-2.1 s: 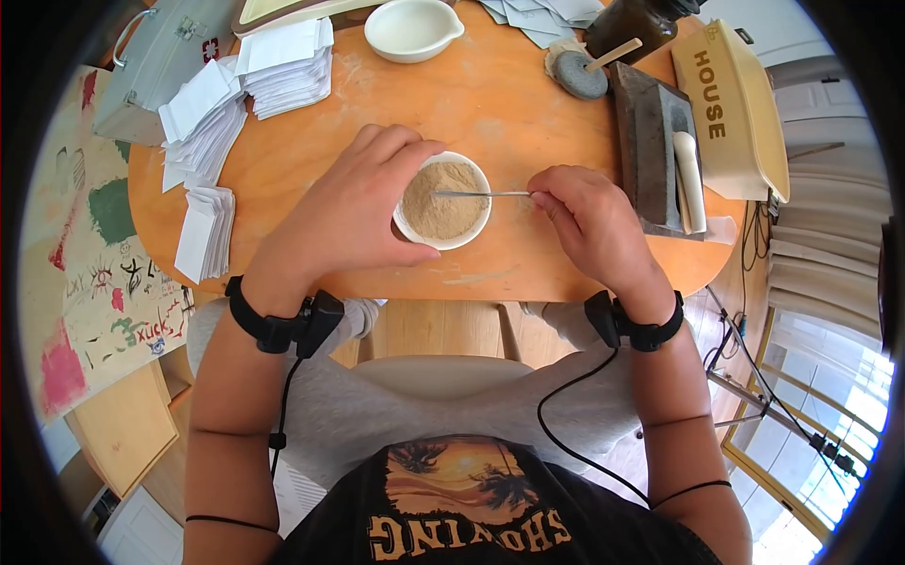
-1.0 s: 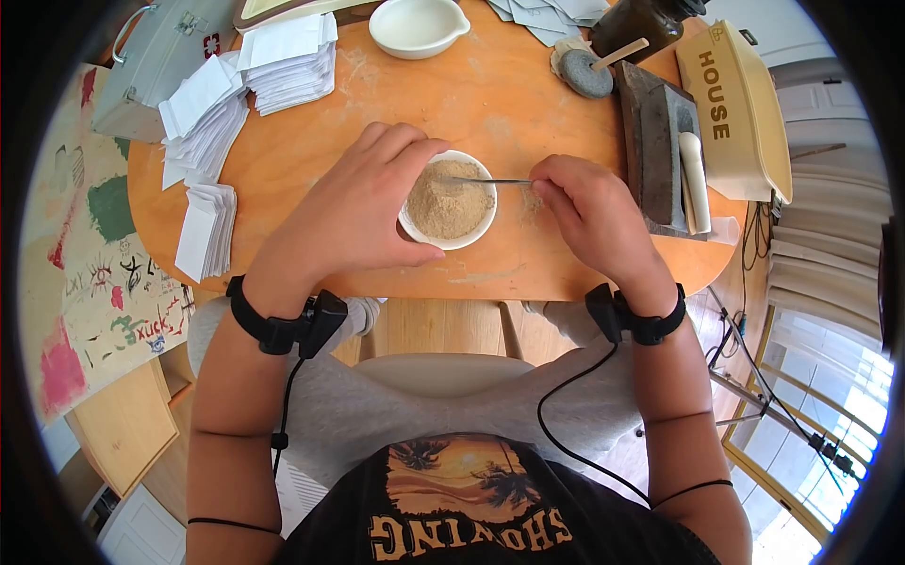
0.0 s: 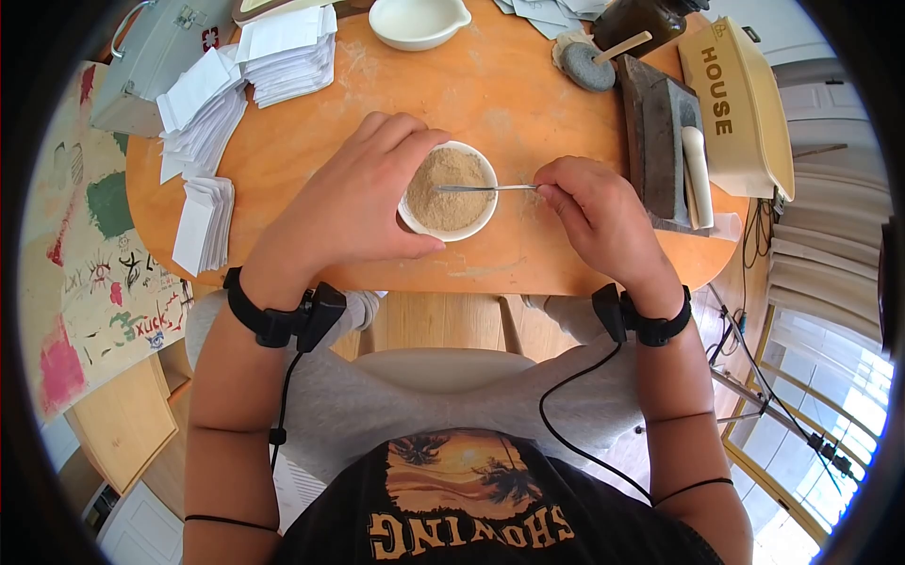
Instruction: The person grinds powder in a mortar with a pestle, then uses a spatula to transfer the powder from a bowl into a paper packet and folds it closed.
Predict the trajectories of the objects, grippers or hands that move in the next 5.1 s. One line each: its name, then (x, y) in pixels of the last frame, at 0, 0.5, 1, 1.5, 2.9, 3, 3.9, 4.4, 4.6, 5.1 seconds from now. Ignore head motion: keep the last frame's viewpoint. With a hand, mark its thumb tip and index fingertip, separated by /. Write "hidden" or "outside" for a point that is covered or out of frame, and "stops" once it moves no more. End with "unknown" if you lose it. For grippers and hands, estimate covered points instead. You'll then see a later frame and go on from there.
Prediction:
small white bowl of tan powder: (448, 189) (449, 189) (450, 189) (452, 185) (466, 160) stops
thin metal spatula: (496, 188) (501, 199) (497, 203) (498, 198) (508, 175) (506, 176) (509, 173) (509, 183) (499, 187) (499, 185)
right hand: (545, 190)/(545, 185) (547, 197)/(547, 193) (546, 202)/(545, 198) (545, 202)/(546, 198) (546, 201)/(550, 199) (545, 202)/(549, 202) (546, 207)/(551, 205) (543, 207)/(550, 208) (537, 213)/(545, 213) (539, 214)/(546, 219)

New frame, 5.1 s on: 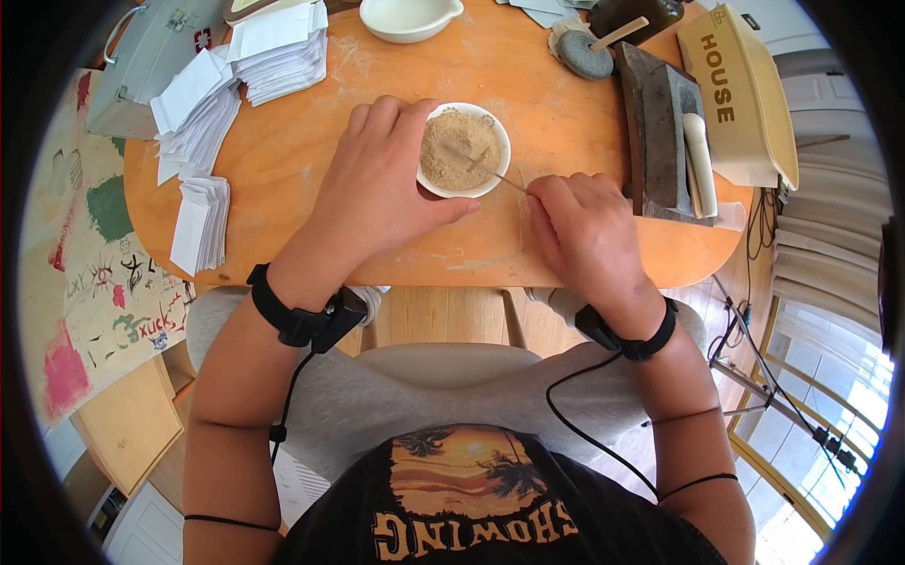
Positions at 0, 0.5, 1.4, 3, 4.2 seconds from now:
thin metal spatula: (495, 175) (487, 179) (509, 153) (516, 148) (497, 172)
right hand: (537, 204)/(544, 209) (530, 206)/(539, 214) (546, 188)/(552, 190) (557, 168)/(562, 165) (548, 189)/(551, 185)

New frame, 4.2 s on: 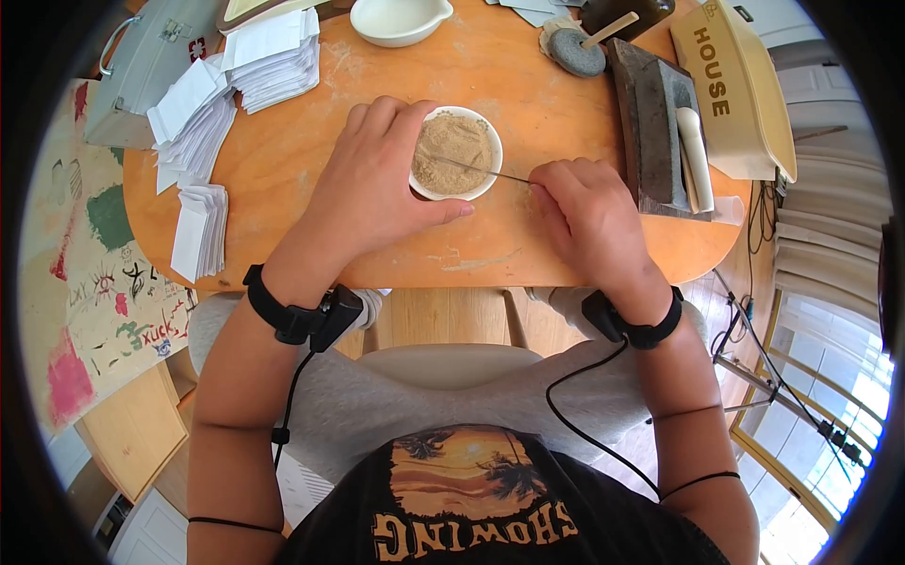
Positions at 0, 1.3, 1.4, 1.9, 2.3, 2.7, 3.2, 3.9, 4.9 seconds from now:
thin metal spatula: (491, 172) (479, 170) (479, 170) (479, 176) (481, 173) (477, 185) (480, 173) (472, 173) (487, 153)
right hand: (542, 188)/(544, 184) (523, 194)/(532, 196) (523, 195)/(529, 197) (522, 196)/(524, 193) (529, 196)/(534, 196) (526, 200)/(528, 199) (530, 192)/(532, 189) (518, 190)/(523, 189) (524, 178)/(532, 178)

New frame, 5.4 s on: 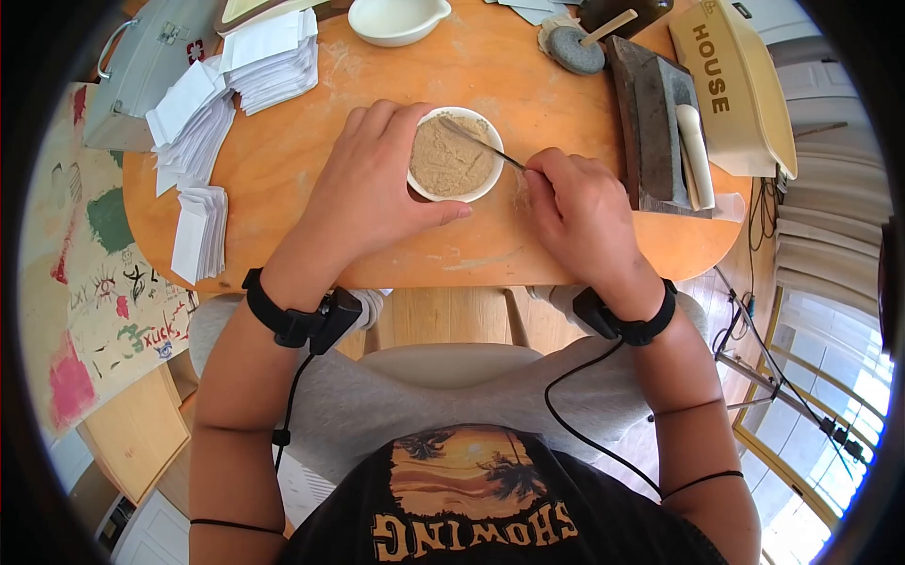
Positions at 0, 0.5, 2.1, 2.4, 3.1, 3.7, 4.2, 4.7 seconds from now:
small white bowl of tan powder: (455, 155) (455, 155) hidden hidden (452, 155) (463, 150) (472, 151) (473, 153)
thin metal spatula: (492, 150) (507, 146) (480, 178) (481, 179) (492, 159) (496, 154) (506, 144) (506, 140)
right hand: (529, 176)/(538, 177) (544, 174)/(550, 176) (528, 198)/(534, 199) (531, 199)/(533, 197) (542, 184)/(543, 177) (542, 175)/(545, 174) (550, 170)/(553, 167) (548, 167)/(552, 167)

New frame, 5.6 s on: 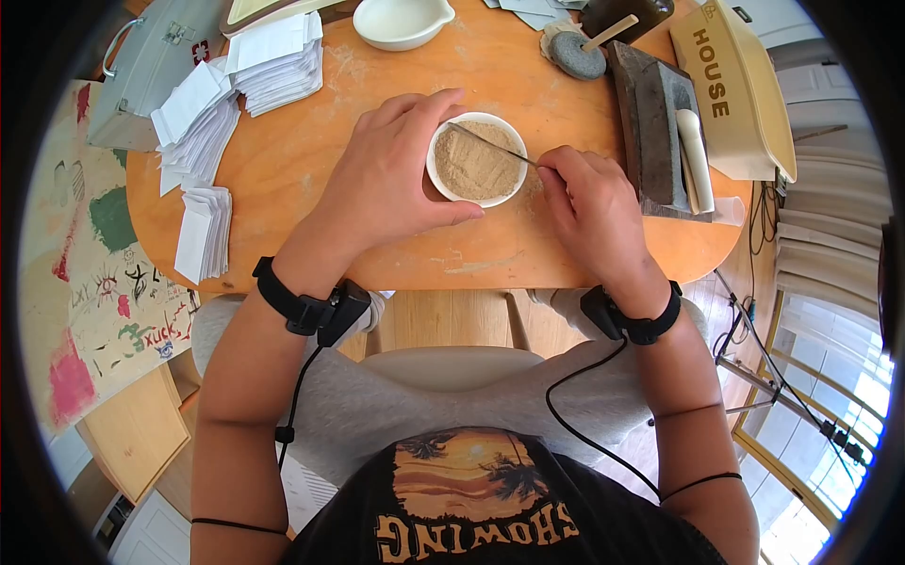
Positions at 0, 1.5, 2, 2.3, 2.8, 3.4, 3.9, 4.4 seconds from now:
thin metal spatula: (503, 150) (495, 164) (497, 172) (500, 177) (504, 183) (506, 189) (508, 194) (514, 173)
right hand: (545, 172)/(549, 171) (540, 181)/(543, 176) (545, 189)/(545, 180) (546, 192)/(546, 186) (548, 196)/(552, 196) unknown

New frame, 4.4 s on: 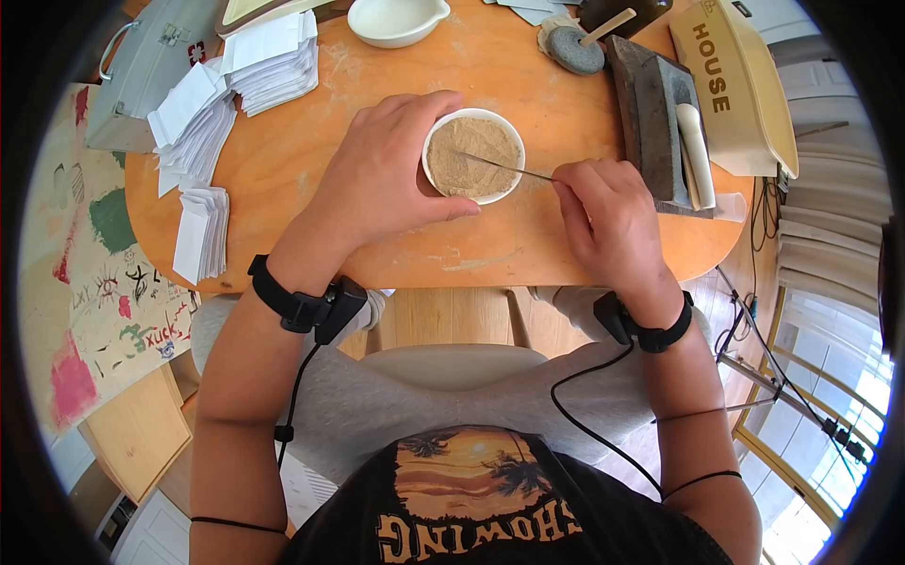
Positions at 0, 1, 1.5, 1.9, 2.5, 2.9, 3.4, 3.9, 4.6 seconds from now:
thin metal spatula: (512, 169) (515, 176) (521, 185) (513, 194) (510, 201) (507, 195) (501, 191) (507, 190) (507, 207)
right hand: (565, 189)/(563, 186) (568, 192)/(567, 190) (574, 199)/(572, 199) (571, 203)/(571, 203) (562, 209)/(561, 208) (556, 207)/(555, 206) (551, 207)/(550, 205) (558, 209)/(555, 204) (556, 218)/(554, 215)

